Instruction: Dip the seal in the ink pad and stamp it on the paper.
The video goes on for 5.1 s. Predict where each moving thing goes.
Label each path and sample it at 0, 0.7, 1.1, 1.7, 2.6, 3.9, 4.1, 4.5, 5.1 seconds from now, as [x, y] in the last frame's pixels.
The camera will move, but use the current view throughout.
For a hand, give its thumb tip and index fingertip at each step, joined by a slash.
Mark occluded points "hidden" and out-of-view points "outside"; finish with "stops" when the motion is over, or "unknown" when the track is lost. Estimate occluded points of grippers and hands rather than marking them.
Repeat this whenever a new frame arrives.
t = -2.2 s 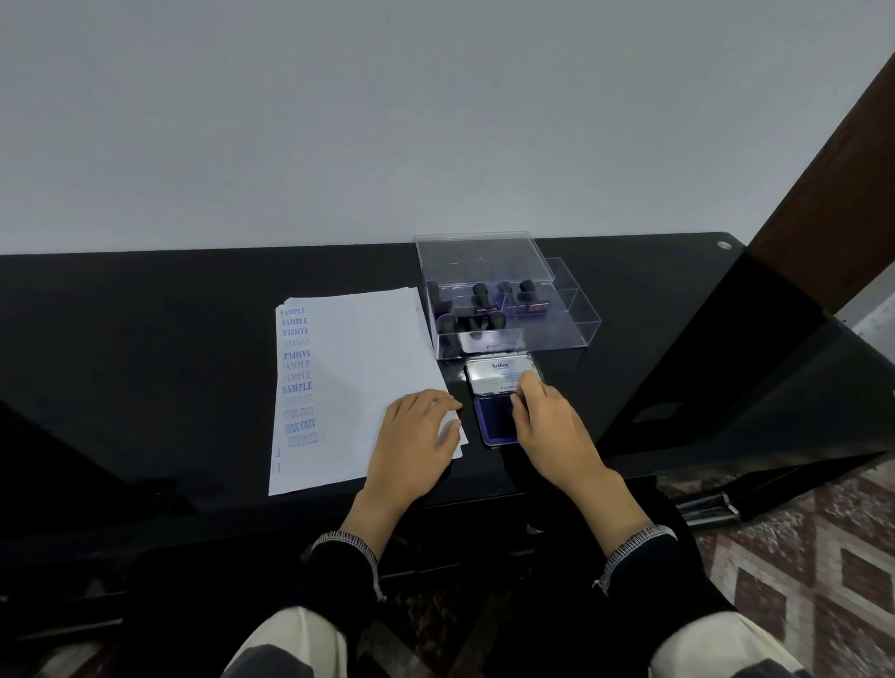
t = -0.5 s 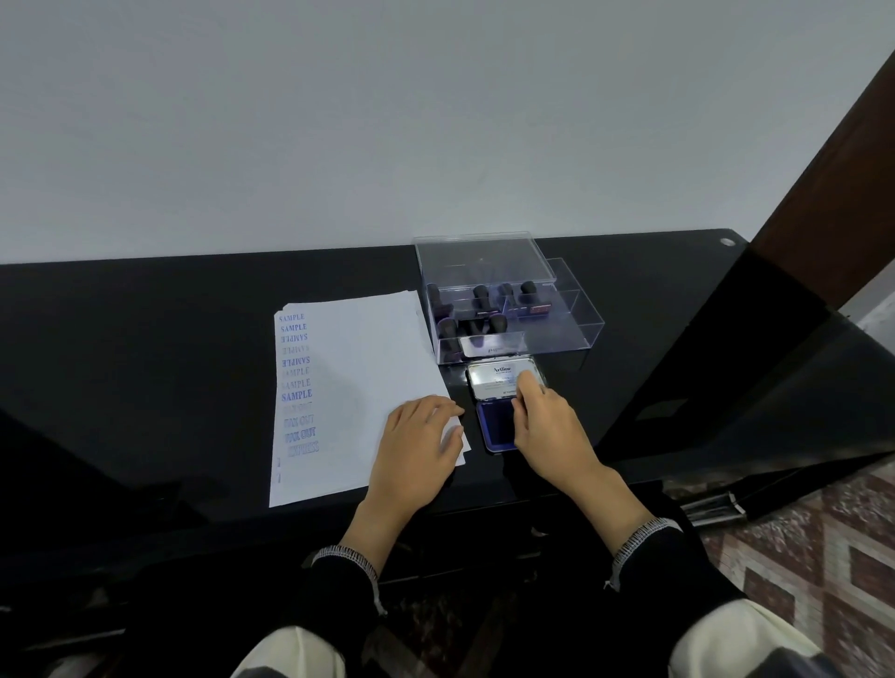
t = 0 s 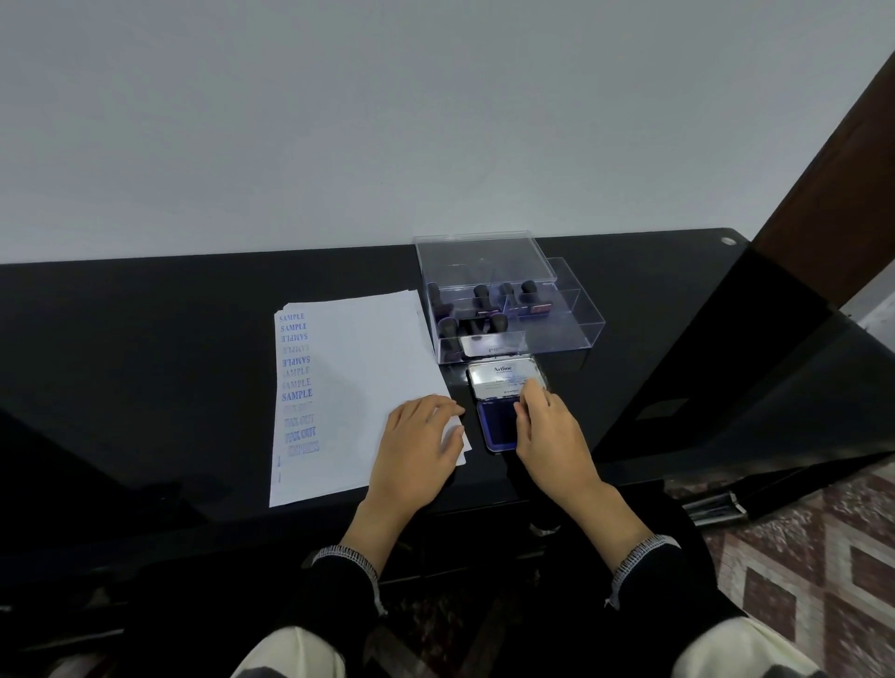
black rubber stamp with blue cap: [523, 403] [521, 398] [519, 394] [523, 405] [523, 398] [507, 404] [412, 418] [376, 395] [300, 405]
left hand: [455, 421]/[461, 405] [455, 420]/[462, 408] [454, 421]/[463, 409] [453, 422]/[461, 407] [454, 420]/[462, 407] [397, 406]/[409, 395] [308, 419]/[317, 402] [271, 428]/[269, 396] [271, 418]/[270, 395]
right hand: [519, 406]/[521, 405] [519, 398]/[521, 401] [516, 395]/[521, 396] [519, 408]/[521, 412] [519, 400]/[519, 401] [494, 398]/[494, 409] [412, 398]/[414, 404] [379, 376]/[380, 384] [295, 385]/[305, 397]

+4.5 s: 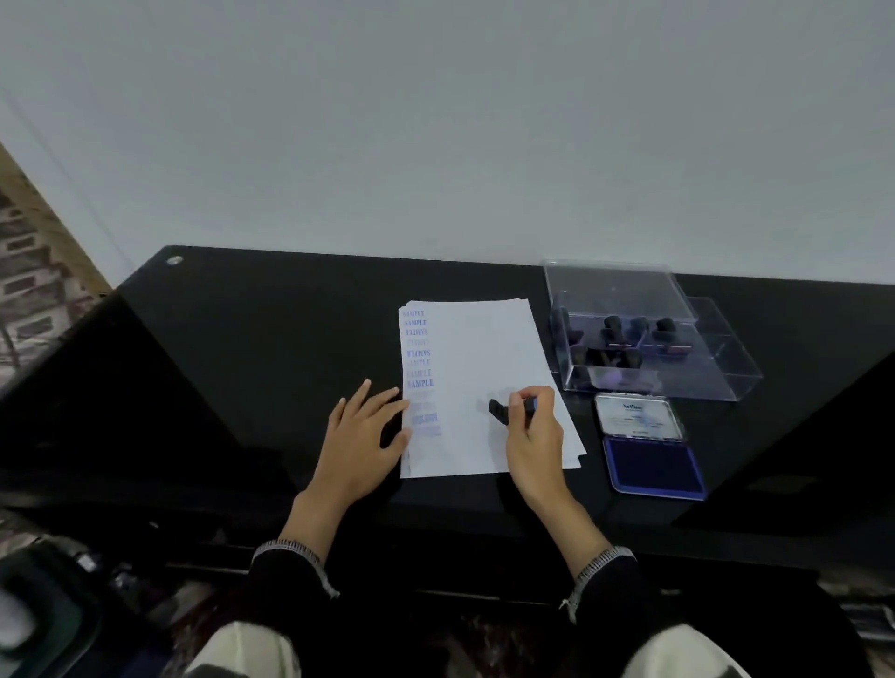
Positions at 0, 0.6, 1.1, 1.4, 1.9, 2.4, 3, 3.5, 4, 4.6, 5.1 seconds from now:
black rubber stamp with blue cap: [509, 411] [441, 407] [426, 421] [423, 424] stops
left hand: [406, 422]/[405, 393] [406, 413]/[405, 392] [400, 410]/[404, 391] [408, 413]/[404, 392] [415, 416]/[405, 391] [415, 418]/[406, 393] [403, 415]/[405, 392] [403, 416]/[406, 392] [419, 462]/[410, 388] stops
right hand: [515, 393]/[514, 401] [440, 388]/[445, 400] [419, 413]/[428, 415] [416, 416]/[427, 417] [414, 418]/[427, 419] [422, 417]/[425, 415] [415, 419]/[425, 424] stops

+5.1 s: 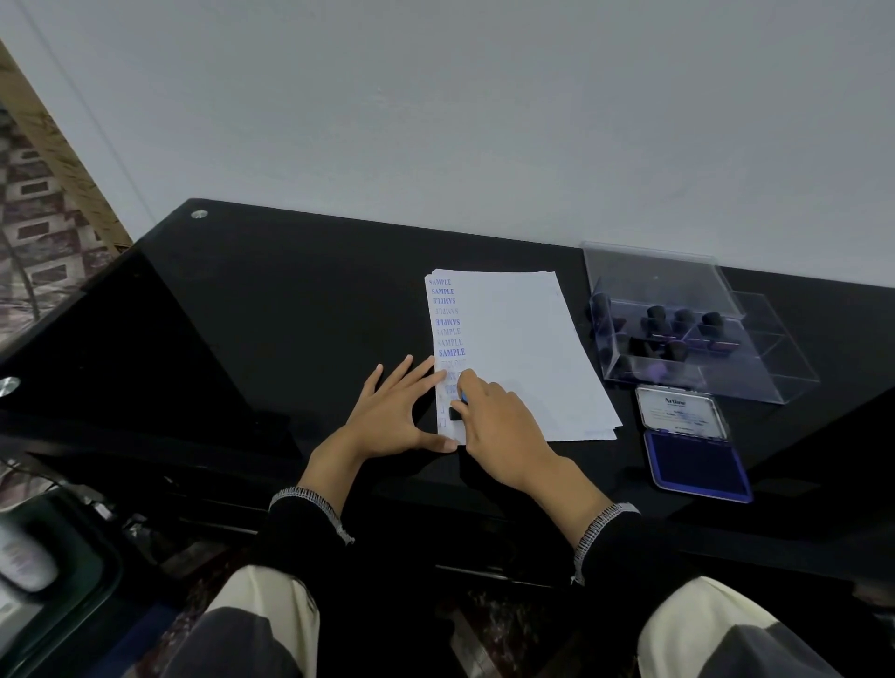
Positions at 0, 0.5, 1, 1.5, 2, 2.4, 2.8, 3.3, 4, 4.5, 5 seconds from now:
black rubber stamp with blue cap: [460, 405] [460, 404] [459, 404] [459, 405] [459, 405] [458, 406] [459, 406] [540, 379] [551, 370] [747, 382] [701, 296]
left hand: [459, 443]/[447, 365] [458, 444]/[446, 364] [459, 443]/[447, 365] [459, 443]/[447, 364] [458, 444]/[446, 365] [458, 444]/[446, 365] [458, 443]/[446, 365] [459, 445]/[445, 365] [459, 378]/[455, 364] [584, 390]/[589, 377] [584, 388]/[580, 384]
right hand: [455, 401]/[463, 403] [455, 399]/[461, 400] [454, 398]/[456, 392] [453, 400]/[457, 398] [455, 397]/[460, 398] [455, 398]/[458, 398] [455, 400]/[457, 396] [553, 367]/[545, 374] [562, 369]/[556, 364] [751, 379]/[751, 382] [711, 295]/[712, 281]

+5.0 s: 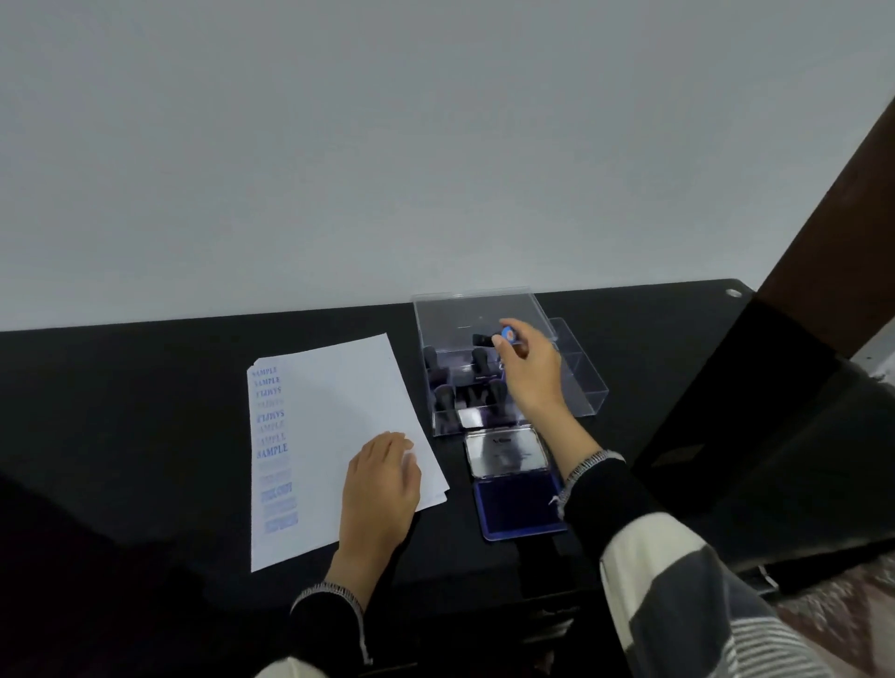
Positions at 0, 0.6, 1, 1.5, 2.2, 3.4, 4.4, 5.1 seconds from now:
black rubber stamp with blue cap: [494, 338] [464, 345] [456, 358] hidden hidden [458, 376] stops
black rubber stamp with blue cap and orange dot: [435, 366] [435, 366] [435, 366] [435, 366] [435, 317] [483, 442] [505, 480] [505, 481]
left hand: [406, 455]/[408, 449] [410, 457]/[408, 447] [407, 454]/[409, 448] [411, 454]/[410, 450] [387, 470]/[404, 443] [350, 471]/[291, 441] [470, 562]/[470, 487] [466, 554]/[474, 490]
right hand: [498, 337]/[498, 323] [465, 344]/[470, 335] [454, 366]/[460, 354] [437, 344]/[453, 345] [426, 328]/[437, 329] [462, 432]/[474, 463] [506, 483]/[510, 487] [509, 484]/[509, 485]

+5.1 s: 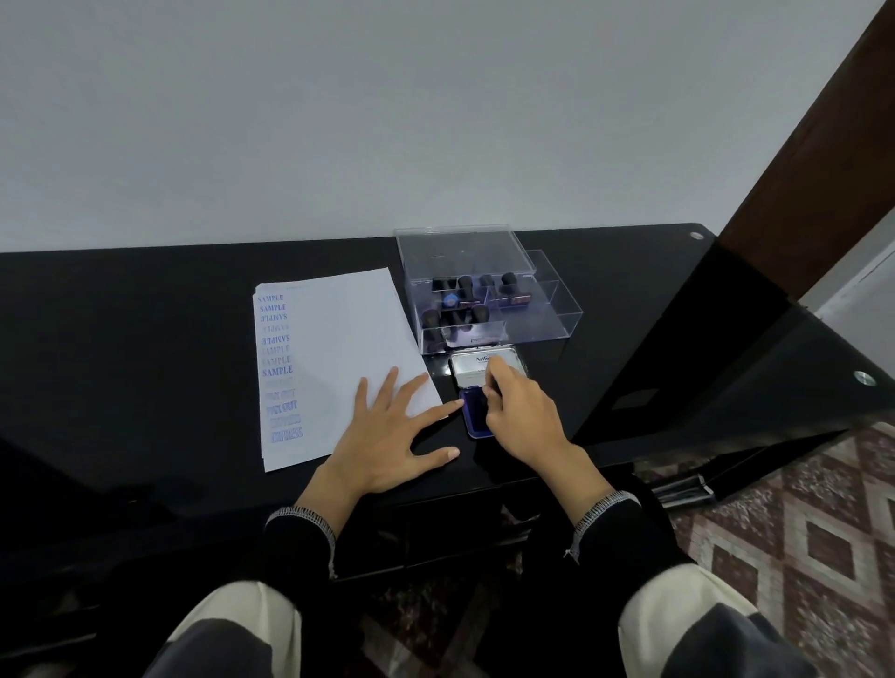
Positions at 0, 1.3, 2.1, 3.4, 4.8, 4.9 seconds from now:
black rubber stamp with blue cap and orange dot: [491, 387] [492, 390] [493, 393] [509, 382] stops
left hand: [456, 448]/[462, 396] [444, 434]/[460, 395] stops
right hand: [494, 390]/[494, 390] [492, 393]/[496, 394] [491, 393]/[496, 396] [506, 377]/[512, 384] stops

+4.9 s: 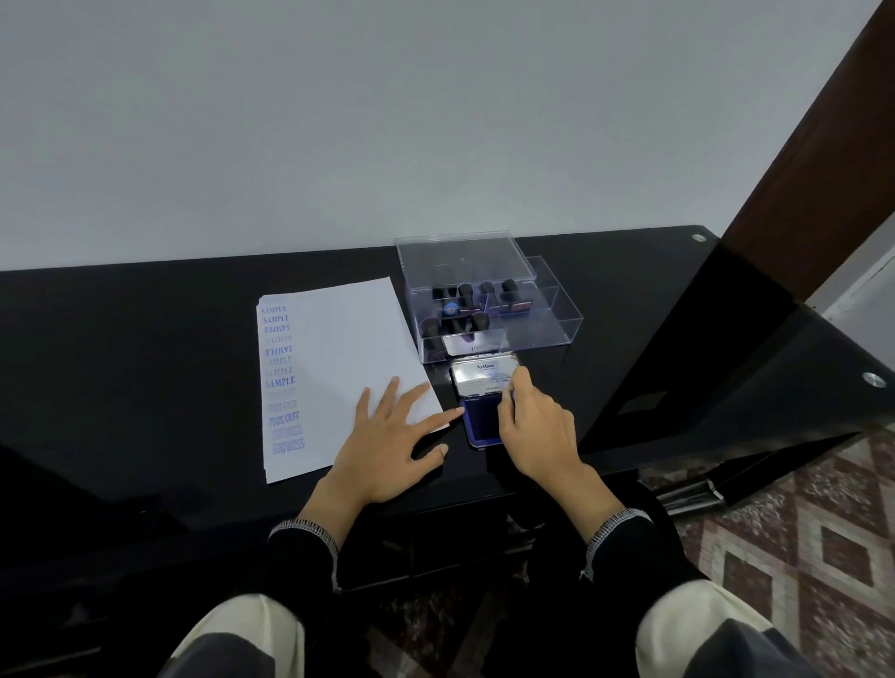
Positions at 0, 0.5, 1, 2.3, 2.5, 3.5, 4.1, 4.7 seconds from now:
black rubber stamp with blue cap and orange dot: [509, 396] [438, 375] [389, 385] [287, 432] stops
left hand: [445, 441]/[461, 403] [363, 402]/[379, 391] [266, 438]/[275, 413] stops
right hand: [506, 390]/[512, 395] [437, 374]/[438, 374] [387, 385]/[389, 385] [269, 421]/[289, 417] [265, 424]/[283, 416] [265, 428]/[284, 415] [269, 416]/[282, 426] [270, 411]/[284, 425]

